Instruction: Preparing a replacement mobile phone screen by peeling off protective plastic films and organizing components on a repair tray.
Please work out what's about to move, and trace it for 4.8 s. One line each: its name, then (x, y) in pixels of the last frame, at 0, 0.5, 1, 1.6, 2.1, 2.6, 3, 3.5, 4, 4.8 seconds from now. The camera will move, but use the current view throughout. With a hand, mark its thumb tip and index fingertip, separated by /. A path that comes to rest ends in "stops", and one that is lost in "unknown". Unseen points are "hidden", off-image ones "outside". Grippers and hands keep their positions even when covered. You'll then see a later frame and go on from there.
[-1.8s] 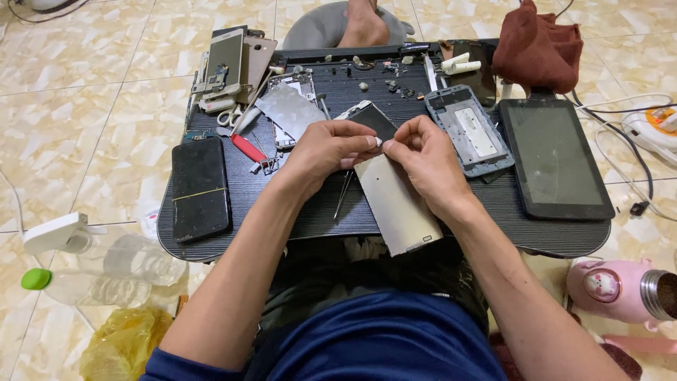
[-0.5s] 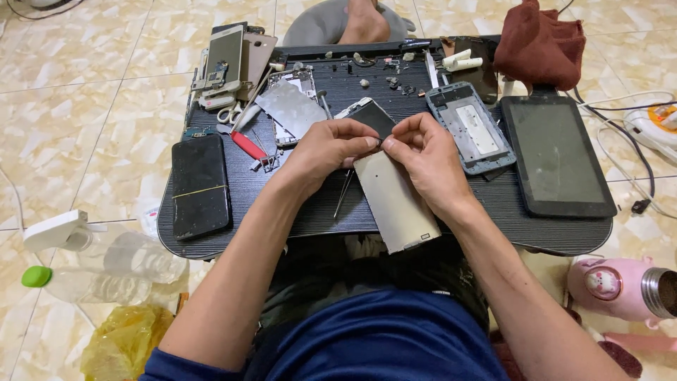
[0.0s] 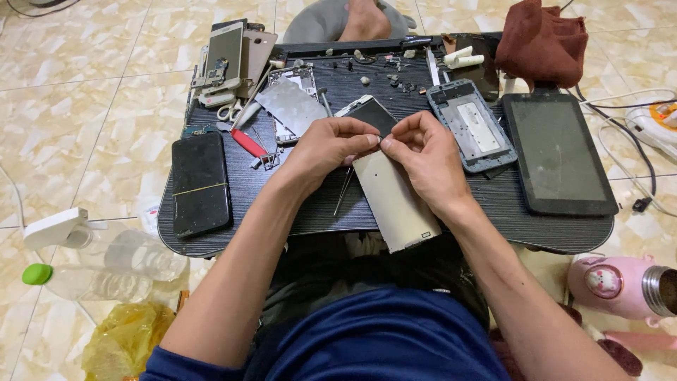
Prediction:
right hand: (386, 148)/(392, 134) (386, 149)/(393, 135) (387, 152)/(391, 140) (388, 153)/(391, 144) (388, 154)/(390, 148) (389, 151)/(393, 140) (384, 151)/(393, 138) (385, 152)/(392, 136) (382, 152)/(378, 140) (391, 147)/(385, 140)

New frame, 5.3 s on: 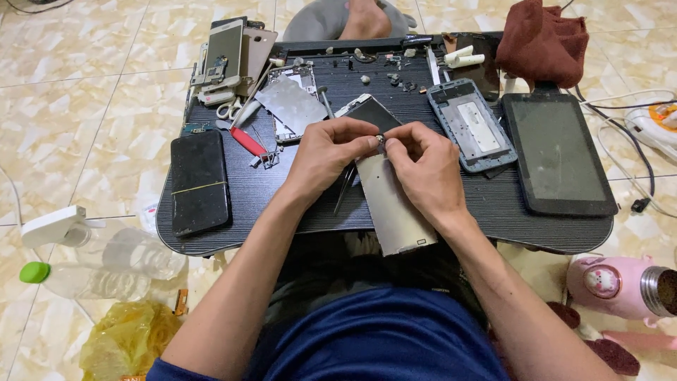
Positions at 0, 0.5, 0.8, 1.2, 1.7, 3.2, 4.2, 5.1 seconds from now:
right hand: (395, 146)/(384, 140) (390, 146)/(383, 141) (396, 143)/(382, 140) (391, 145)/(383, 143) (393, 142)/(384, 145) (392, 138)/(382, 145) (400, 160)/(386, 124) (396, 148)/(406, 114)

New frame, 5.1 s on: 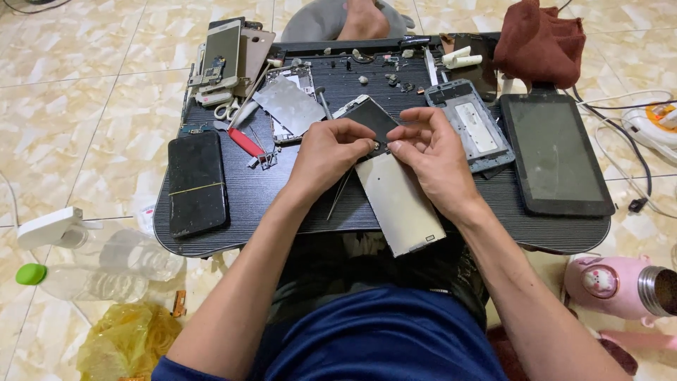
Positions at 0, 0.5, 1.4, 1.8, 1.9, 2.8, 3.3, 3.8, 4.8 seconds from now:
silver screen backlight panel: (400, 203) (400, 204) (398, 206) (398, 207) (399, 207) (398, 206) (397, 206) (396, 203) (379, 136)
left hand: (366, 147)/(373, 136) (367, 146)/(372, 135) (367, 147)/(373, 136) (366, 147)/(373, 136) (367, 147)/(374, 136) (368, 148)/(374, 137) (362, 142)/(368, 132) (347, 130)/(353, 122) (347, 111)/(348, 112)
right hand: (394, 150)/(404, 115) (389, 152)/(401, 118) (391, 152)/(402, 121) (390, 154)/(403, 120) (390, 155)/(403, 120) (390, 154)/(403, 119) (390, 154)/(399, 124) (390, 150)/(402, 121) (409, 116)/(366, 140)

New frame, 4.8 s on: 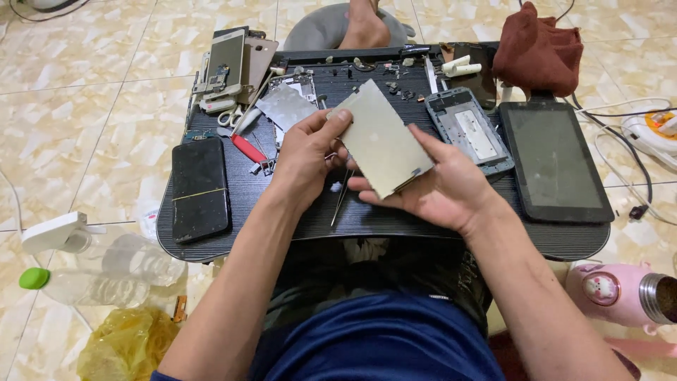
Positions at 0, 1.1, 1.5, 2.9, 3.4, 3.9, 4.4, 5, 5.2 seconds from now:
silver screen backlight panel: (381, 139) (418, 121) (419, 121) (450, 116) (465, 115) (477, 114) (459, 115) (454, 116) (453, 114)
metal tweezers: (341, 198) (341, 198) (341, 198) (336, 166) (351, 175) (347, 178) (344, 119) (354, 98) (354, 97)
left hand: (349, 114)/(349, 115) (376, 154)/(376, 153) (369, 157)/(368, 158) (336, 178)/(329, 177) (350, 183)/(354, 170) (348, 181)/(352, 169) (349, 124)/(343, 122) (352, 94)/(346, 97) (350, 89)/(347, 95)
right hand: (411, 119)/(367, 142) (415, 125)/(418, 121) (412, 123)/(412, 126) (432, 127)/(445, 116) (450, 124)/(463, 115) (465, 124)/(476, 117) (445, 128)/(459, 114) (441, 128)/(453, 114) (440, 127)/(453, 114)

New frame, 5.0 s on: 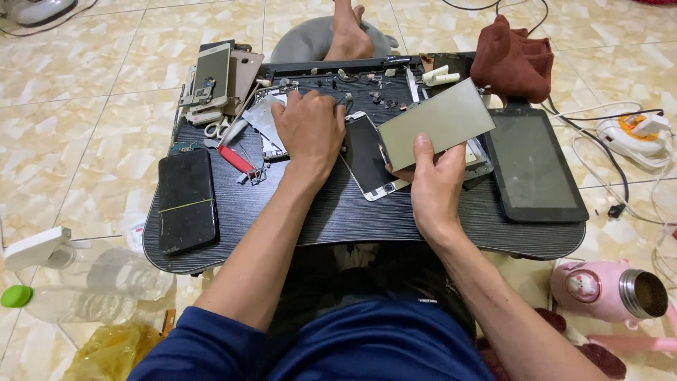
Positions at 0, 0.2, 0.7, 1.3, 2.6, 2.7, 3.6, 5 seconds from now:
silver screen backlight panel: (436, 125) (435, 124) (422, 125) stops
metal tweezers: (341, 108) (340, 107) (341, 166) (346, 170) (355, 182) (355, 182) (356, 171) (351, 164)
small gray cotton wad: (348, 97) (346, 98) (366, 155) (368, 160) (375, 169) (375, 168) (378, 158) (373, 150)
left hand: (338, 105)/(332, 108) (335, 99)/(333, 106) (342, 166)/(340, 170) (347, 170)/(346, 173) (353, 179)/(354, 184) (354, 179)/(353, 183) (355, 171)/(357, 174) (350, 165)/(352, 167)
right hand: (423, 137)/(435, 123) (423, 136)/(434, 124) (411, 138)/(430, 121) (409, 135)/(425, 118) (411, 135)/(426, 120) (410, 135)/(426, 120) (409, 136)/(421, 121) (411, 136)/(427, 116)

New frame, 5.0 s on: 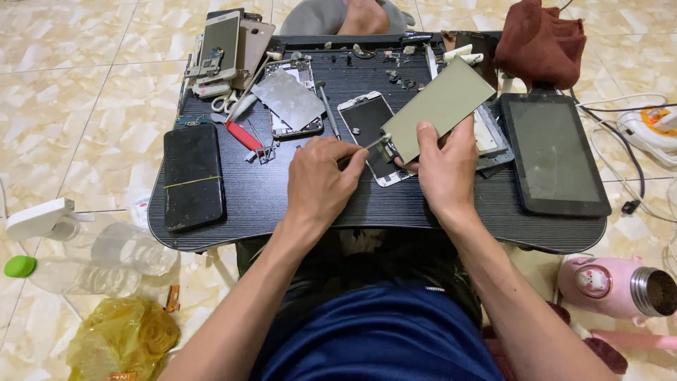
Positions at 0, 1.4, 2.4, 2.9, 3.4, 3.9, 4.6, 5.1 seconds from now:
silver screen backlight panel: (438, 110) (436, 111) (437, 111) (435, 111) (433, 110) (433, 111) (423, 118) (396, 160)
metal tweezers: (362, 151) (358, 143) (382, 181) (374, 179) (380, 175) (358, 141) (348, 145) (358, 187)
small gray cotton wad: (387, 137) (380, 128) (407, 170) (399, 164) (409, 163) (384, 128) (379, 130) (389, 182)
left hand: (361, 151)/(363, 154) (357, 143)/(357, 147) (381, 184)/(381, 188) (376, 179)/(375, 182) (380, 175)/(380, 177) (354, 142)/(359, 143) (347, 150)/(350, 149) (354, 188)/(358, 191)
right hand: (426, 124)/(444, 103) (425, 123)/(440, 104) (424, 124)/(437, 109) (424, 123)/(440, 106) (425, 126)/(438, 108) (424, 124)/(438, 107) (432, 118)/(423, 129) (412, 150)/(419, 140)

